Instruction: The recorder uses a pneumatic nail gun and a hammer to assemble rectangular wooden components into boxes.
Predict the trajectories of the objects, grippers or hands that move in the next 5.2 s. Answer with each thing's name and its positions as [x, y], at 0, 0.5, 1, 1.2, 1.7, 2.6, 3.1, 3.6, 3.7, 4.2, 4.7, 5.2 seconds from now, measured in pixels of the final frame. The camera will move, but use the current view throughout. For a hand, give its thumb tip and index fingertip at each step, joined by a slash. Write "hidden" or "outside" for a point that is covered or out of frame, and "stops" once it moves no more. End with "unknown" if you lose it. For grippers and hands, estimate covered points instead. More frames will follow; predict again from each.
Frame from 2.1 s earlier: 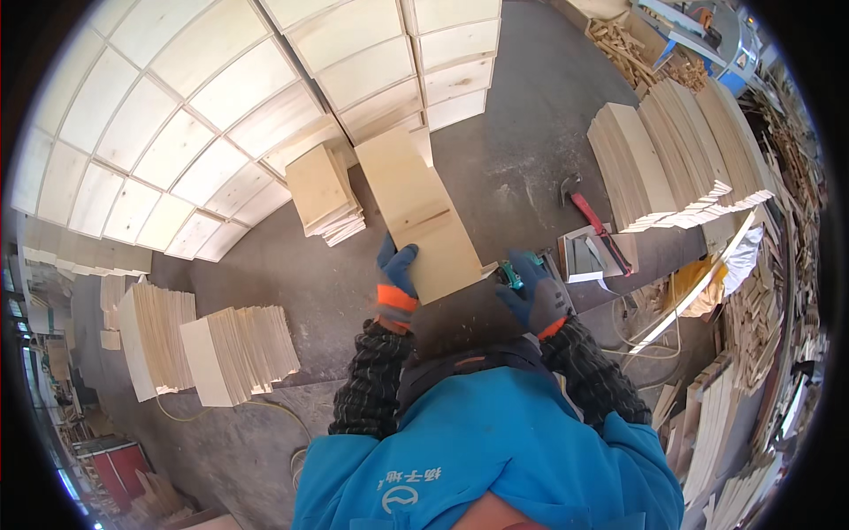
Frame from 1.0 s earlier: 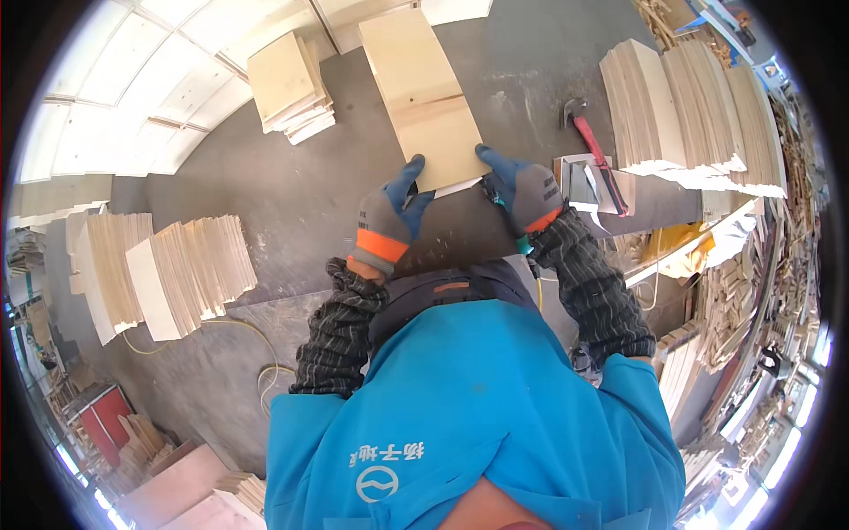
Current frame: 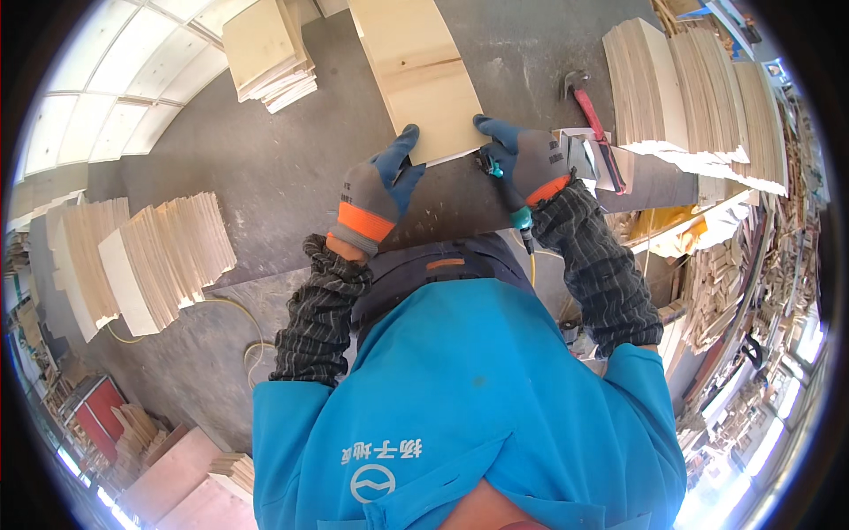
teal pneumatic nail gun: [503, 179] [503, 179] [503, 179] [503, 179] [516, 168] [568, 176] [550, 166] [546, 163] [546, 163] [552, 172] [495, 173] [490, 172]
right hand: [498, 144]/[482, 122] [498, 149]/[486, 123] [496, 151]/[484, 120] [495, 152]/[484, 121] [498, 204]/[529, 161] [565, 223]/[569, 243] [543, 209]/[533, 199] [541, 206]/[527, 189] [540, 208]/[526, 189] [549, 219]/[530, 194] [492, 222]/[478, 199] [484, 222]/[473, 201]

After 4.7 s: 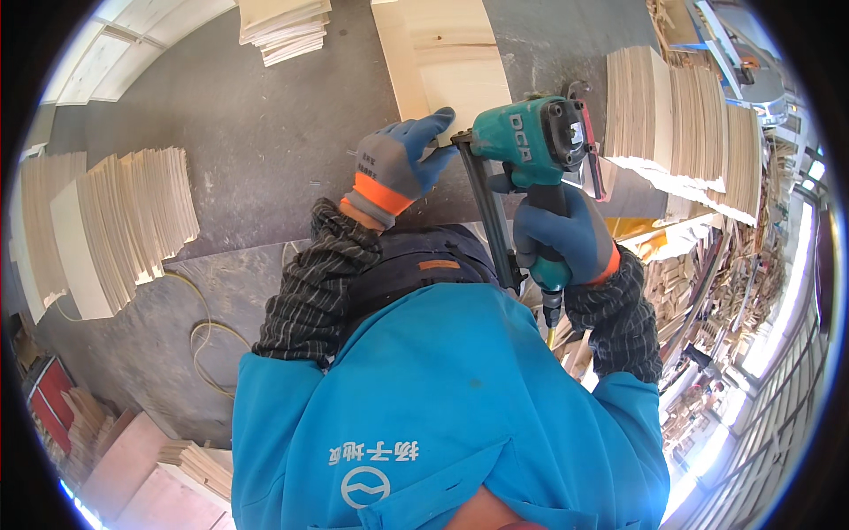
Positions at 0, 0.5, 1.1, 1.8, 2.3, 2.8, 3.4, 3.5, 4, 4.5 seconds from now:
teal pneumatic nail gun: [529, 166] [527, 164] [527, 162] [547, 170] [550, 166] [566, 165] [565, 165] [566, 166] [536, 165] [495, 172]
left hand: [453, 149]/[451, 117] [452, 148]/[451, 116] [450, 150]/[451, 116] [459, 150]/[450, 118] [458, 148]/[450, 117] [459, 147]/[449, 117] [459, 149]/[451, 117] [457, 149]/[449, 118] [432, 108]/[382, 69] [399, 80]/[403, 59]
right hand: [526, 214]/[503, 188] [518, 212]/[498, 189] [520, 211]/[501, 192] [541, 210]/[520, 191] [543, 206]/[523, 187] [561, 199]/[541, 180] [561, 200]/[539, 181] [563, 199]/[540, 181] [531, 191]/[538, 183] [498, 187]/[524, 167]

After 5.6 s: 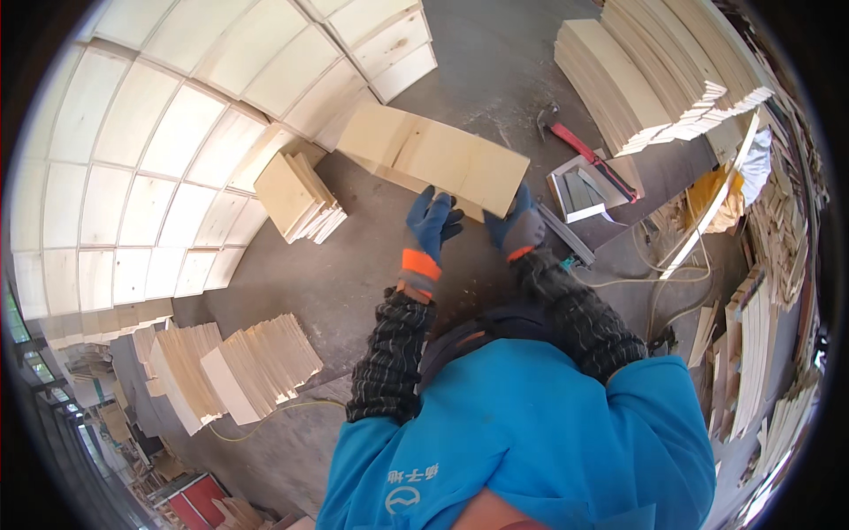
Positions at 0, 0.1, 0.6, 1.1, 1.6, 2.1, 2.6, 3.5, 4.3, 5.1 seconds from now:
rectangular wooden box frame: [432, 159] [425, 156] [415, 176] [417, 171] [422, 186] [423, 187] [423, 189] [425, 189] [420, 192] [416, 204]
left hand: [445, 197]/[445, 189] [448, 193]/[450, 184] [420, 239]/[404, 218] [435, 256]/[423, 225] [430, 261]/[422, 229] [433, 260]/[422, 229] [423, 260]/[421, 230] [425, 261]/[424, 232] [428, 257]/[421, 229] [434, 257]/[427, 230]
right hand: [489, 205]/[514, 176] [473, 225]/[504, 190] [474, 265]/[475, 231] [488, 236]/[477, 215] [498, 239]/[492, 216] [485, 243]/[488, 235] [483, 240]/[488, 235] [488, 238]/[488, 234] [545, 262]/[554, 225] [522, 294]/[520, 286]

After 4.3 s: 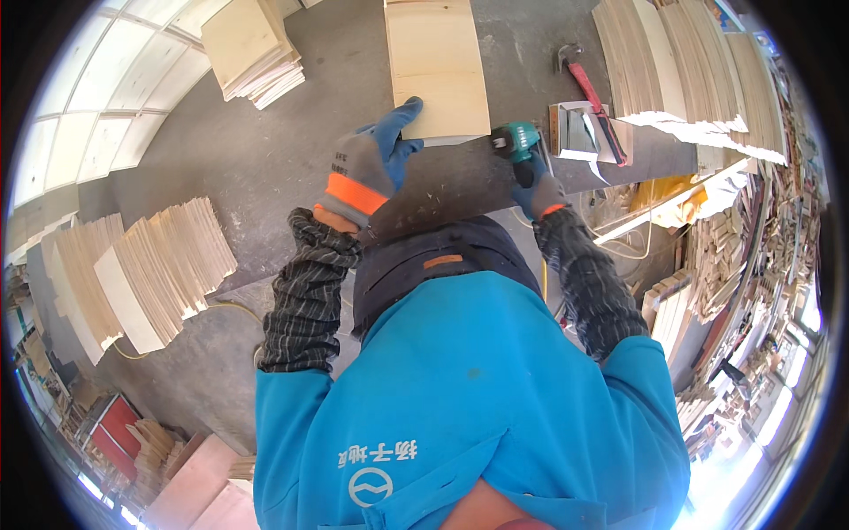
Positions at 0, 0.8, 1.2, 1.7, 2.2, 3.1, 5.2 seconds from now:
rectangular wooden box frame: [435, 56] [424, 67] [421, 67] [423, 65] [420, 66] [418, 70] [429, 46]
teal pneumatic nail gun: [521, 152] [546, 158] [539, 155] [565, 157] [539, 152] [531, 149] [528, 150]
left hand: [409, 139]/[412, 102] [420, 140]/[422, 104] [420, 138]/[423, 102] [426, 142]/[427, 103] [459, 144]/[456, 109] [461, 144]/[456, 113] [442, 96]/[433, 85]
right hand: [519, 185]/[537, 151] [557, 213]/[544, 202] [552, 208]/[539, 199] [581, 207]/[557, 205] [554, 208]/[534, 195] [549, 203]/[539, 201] [525, 171]/[542, 140]

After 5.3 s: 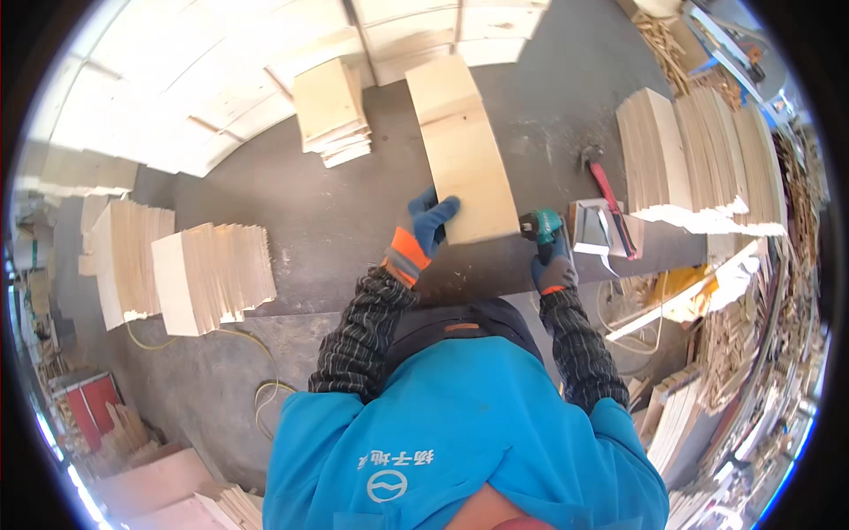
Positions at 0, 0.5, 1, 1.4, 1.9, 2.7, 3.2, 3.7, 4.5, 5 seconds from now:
rectangular wooden box frame: [463, 146] [445, 178] [477, 176] [468, 179] stops
wide plywood panel with knots: hidden [71, 399] [71, 399] [71, 399] [105, 369] [77, 383] [152, 212] [463, 174] [343, 226] [471, 172]
left hand: [457, 198]/[465, 185] [412, 219]/[406, 200] [360, 325]/[365, 319] [155, 324]/[165, 322] [132, 292]/[142, 291] [116, 304]/[122, 294] [215, 348]/[229, 325] [457, 276]/[471, 276] [400, 259]/[388, 232] [421, 213]/[415, 195]
right hand: [543, 256]/[563, 227] [525, 214]/[536, 202] [530, 201]/[542, 201] [476, 177]/[492, 167] [411, 173]/[426, 159] [511, 183]/[523, 180] [516, 223]/[526, 217] [500, 243]/[491, 233] [432, 302]/[419, 276] [519, 202]/[517, 199]

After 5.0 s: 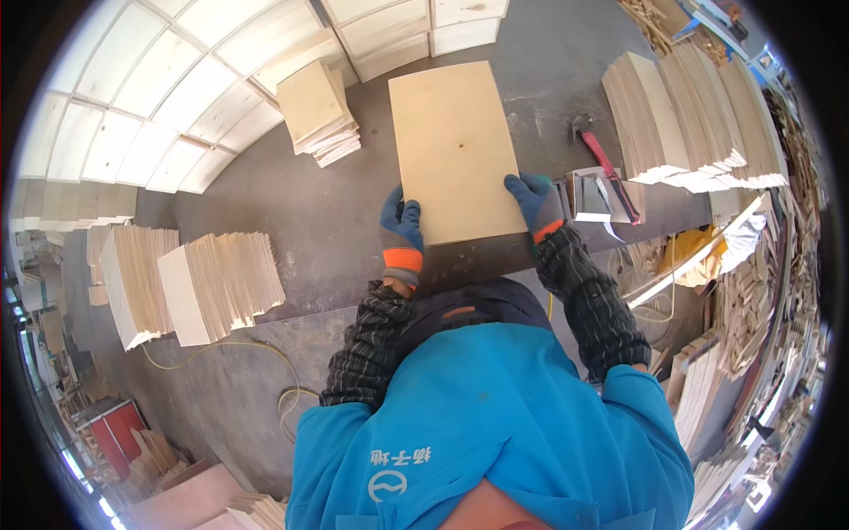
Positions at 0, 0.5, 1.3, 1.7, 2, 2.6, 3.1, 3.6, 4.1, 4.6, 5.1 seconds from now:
teal pneumatic nail gun: [557, 201] [557, 201] [557, 201] [557, 201] [557, 201] [557, 201] [557, 201] [540, 207] [553, 209] [558, 215] [550, 215]
left hand: [414, 200]/[407, 184] [437, 246]/[409, 213] [436, 250]/[425, 225] [431, 240]/[422, 217] [429, 216]/[421, 195] [429, 217]/[422, 198] [462, 214]/[450, 178] [485, 209]/[485, 190] stops
right hand: [511, 176]/[509, 174] [523, 228]/[532, 195] [523, 235]/[517, 210] [523, 225]/[515, 202] [519, 204]/[511, 182] [520, 204]/[510, 183] [524, 205]/[512, 182] [538, 218]/[547, 190] [548, 225]/[562, 207] [558, 244]/[550, 237] [549, 241]/[541, 227]

